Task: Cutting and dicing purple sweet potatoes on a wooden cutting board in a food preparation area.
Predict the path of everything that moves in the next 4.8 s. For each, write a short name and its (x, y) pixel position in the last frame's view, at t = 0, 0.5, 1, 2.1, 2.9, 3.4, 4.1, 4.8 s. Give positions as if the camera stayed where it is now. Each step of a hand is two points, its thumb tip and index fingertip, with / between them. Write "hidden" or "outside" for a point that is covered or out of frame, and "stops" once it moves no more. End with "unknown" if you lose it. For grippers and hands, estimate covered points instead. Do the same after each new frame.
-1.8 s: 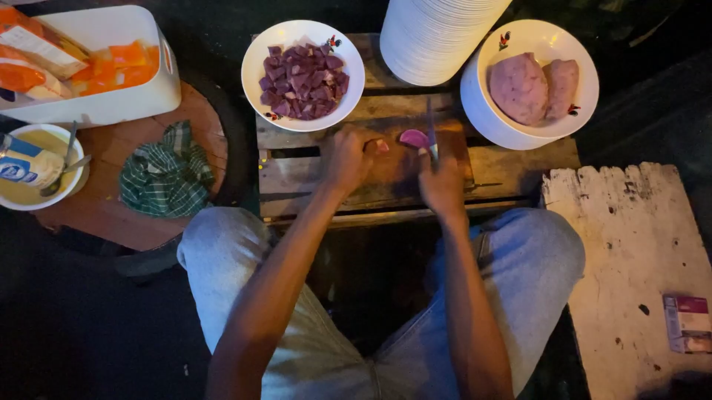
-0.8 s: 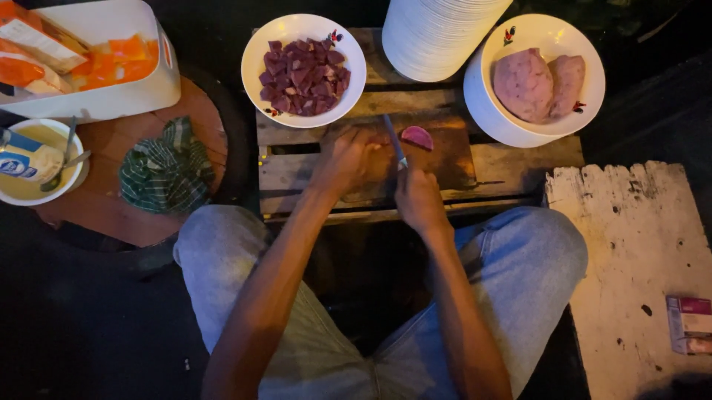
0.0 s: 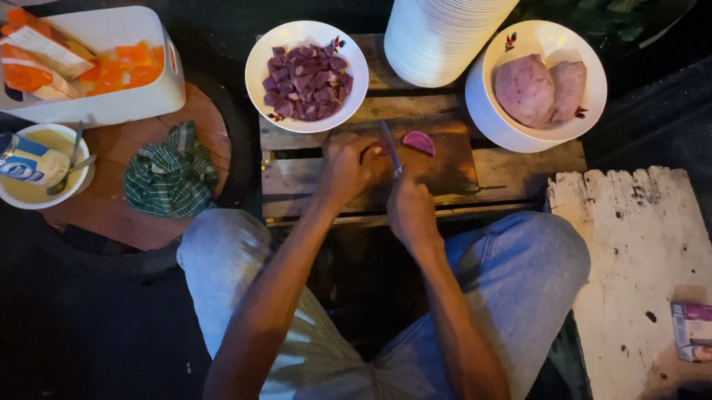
small knife with pale yellow handle: (397, 167) (392, 171) (391, 177) (388, 161) (386, 161) (381, 163) stops
small purple sweet potato slice: (377, 150) (382, 150) (376, 150) (375, 141) (373, 132) stops
left hand: (380, 149)/(378, 140) (379, 157)/(380, 143) (373, 149)/(369, 137) (374, 151)/(371, 133) (368, 146)/(364, 128) (360, 145)/(362, 129) (364, 148)/(362, 130) (361, 166)/(362, 136)
right hand: (400, 188)/(401, 182) (392, 196)/(391, 202) (391, 201)/(392, 206) (392, 184)/(405, 164) (393, 181)/(405, 166) (383, 178)/(390, 175) (385, 174)/(395, 175) (383, 185)/(383, 182)

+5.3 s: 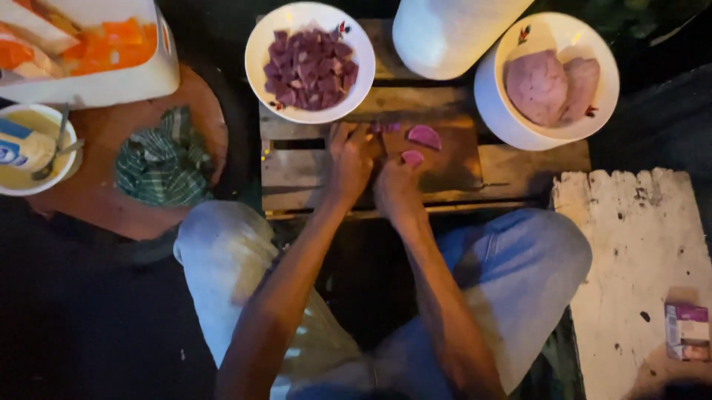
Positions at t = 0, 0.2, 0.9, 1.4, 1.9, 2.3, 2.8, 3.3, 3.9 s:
small knife with pale yellow handle: (386, 157) (385, 158) (380, 164) (393, 158) (431, 158) (428, 161) (402, 162) (398, 158) (406, 158)
left hand: (370, 145)/(371, 125) (371, 138)/(368, 126) (372, 136)/(367, 121) (370, 131)/(372, 116) (372, 135)/(372, 120) (369, 137)/(373, 110) (365, 127)/(365, 126) (365, 137)/(366, 120) (374, 135)/(375, 126)
right hand: (391, 176)/(392, 181) (386, 177)/(386, 173) (382, 169)/(388, 164) (399, 169)/(398, 171) (415, 161)/(427, 172) (413, 168)/(417, 175) (390, 173)/(393, 182) (385, 163)/(384, 171) (389, 173)/(388, 183)

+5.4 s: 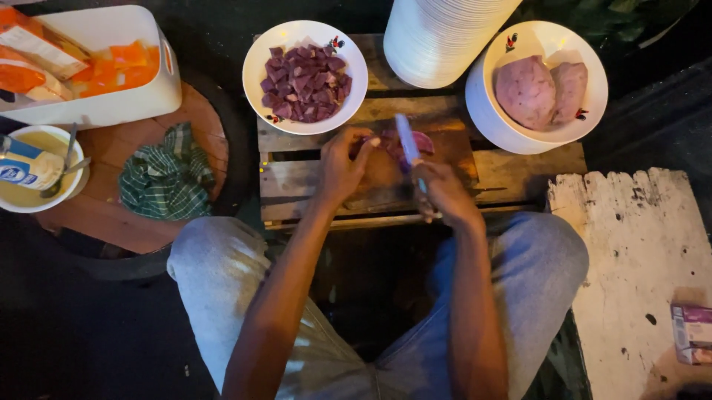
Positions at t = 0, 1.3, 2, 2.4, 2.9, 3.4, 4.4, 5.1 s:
small knife with pale yellow handle: (413, 159) (450, 142) (430, 161) (430, 161) (417, 162) (425, 166) (437, 164) (371, 187)
large half-moon purple sweet potato slice: (422, 143) (422, 143) (422, 143) (422, 143) (422, 143) (422, 143) (401, 162) (389, 151)
quarter-round purple sweet potato wedge: (405, 163) (405, 163) (405, 163) (405, 163) (405, 163) (405, 163) hidden (341, 183)
left hand: (377, 141)/(371, 135) (395, 160)/(400, 143) (296, 42)/(294, 37) (278, 54)/(277, 44) (272, 54)/(272, 51) (390, 194)/(384, 141) (396, 180)/(396, 167) (344, 180)/(344, 155)
right hand: (417, 171)/(411, 184) (423, 154)/(425, 142) (382, 168)/(395, 142) (353, 176)/(365, 147) (411, 170)/(425, 155) (419, 166)/(424, 163) (437, 158)/(439, 154) (380, 199)/(385, 187)

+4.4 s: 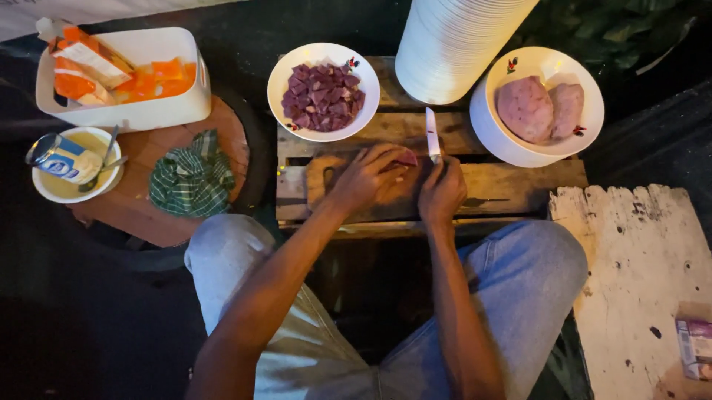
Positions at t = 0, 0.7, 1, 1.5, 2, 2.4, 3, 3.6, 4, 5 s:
small knife with pale yellow handle: (435, 153) (379, 173) (378, 172) (384, 170) (378, 175) (374, 174) (380, 172) (368, 168) stops
left hand: (403, 181)/(403, 169) (356, 180)/(357, 158) (364, 171)/(364, 152) (365, 159)/(367, 152) (366, 167)/(368, 158) (367, 163)/(365, 156) (363, 162)/(363, 151) (361, 163)/(362, 148) (364, 163)/(361, 150) (359, 163)/(363, 155)
right hand: (440, 163)/(443, 159) (389, 200)/(393, 189) (387, 200)/(390, 191) (395, 200)/(399, 183) (389, 204)/(390, 207) (381, 200)/(385, 208) (389, 197)/(393, 204) (378, 185)/(382, 197) (377, 190)/(379, 201) (376, 186)/(373, 202)

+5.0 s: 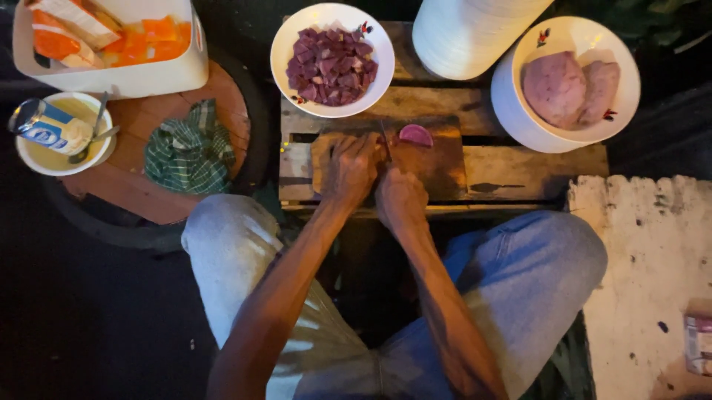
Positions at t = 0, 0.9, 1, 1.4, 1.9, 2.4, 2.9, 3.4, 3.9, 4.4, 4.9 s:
small knife with pale yellow handle: (390, 160) (409, 158) (407, 158) (405, 160) (406, 162) (406, 161) (454, 141) (444, 145) (444, 145) (450, 144) (449, 143)
left hand: (377, 145)/(382, 136) (374, 141)/(376, 125) (375, 146)/(376, 125) (374, 143)/(379, 122) (366, 149)/(358, 126) (367, 147)/(363, 137) (368, 141)/(377, 131) (409, 161)/(400, 135) (406, 133)/(396, 130) (326, 6)/(329, 32) outside/(321, 30)
right hand: (393, 171)/(388, 187) (412, 170)/(411, 184) (412, 169)/(410, 180) (406, 166)/(404, 179) (408, 173)/(406, 174) (412, 171)/(411, 168) (450, 159)/(459, 149) (438, 162)/(448, 149) (438, 163)/(452, 149) (443, 157)/(467, 142) (443, 157)/(466, 144)

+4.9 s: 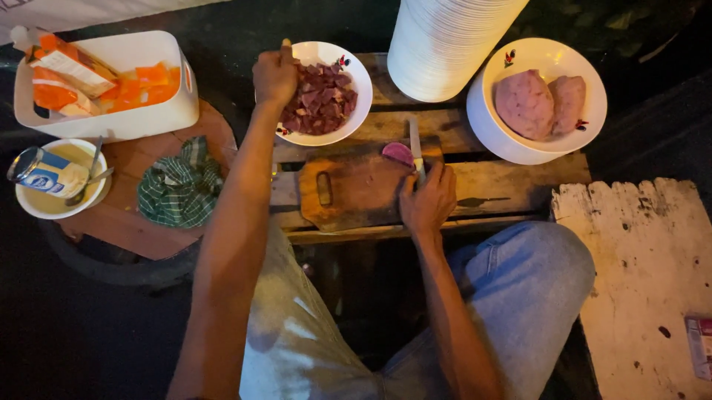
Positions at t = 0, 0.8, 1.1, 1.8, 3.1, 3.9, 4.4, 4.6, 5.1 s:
small knife with pale yellow handle: (418, 161) (418, 163) (419, 164) (420, 166) (374, 196) (372, 197) (368, 196) (368, 195) (379, 192)
small purple sweet potato chunk: hidden hidden hidden (308, 92) (362, 181) (362, 178) (360, 184) (360, 183) (354, 184)
left hand: (287, 44)/(294, 71) (290, 87)/(312, 58) (295, 119)/(330, 65) (308, 93)/(307, 79) (358, 185)/(357, 190) (362, 186)/(357, 183) (357, 189)/(356, 184) (359, 189)/(354, 184) (344, 180)/(343, 200)
right hand: (414, 175)/(435, 161) (413, 178)/(431, 167) (417, 176)/(428, 177) (418, 179)/(430, 169) (377, 227)/(380, 207) (378, 220)/(382, 206) (369, 217)/(372, 214) (373, 205)/(371, 218) (384, 203)/(386, 218)

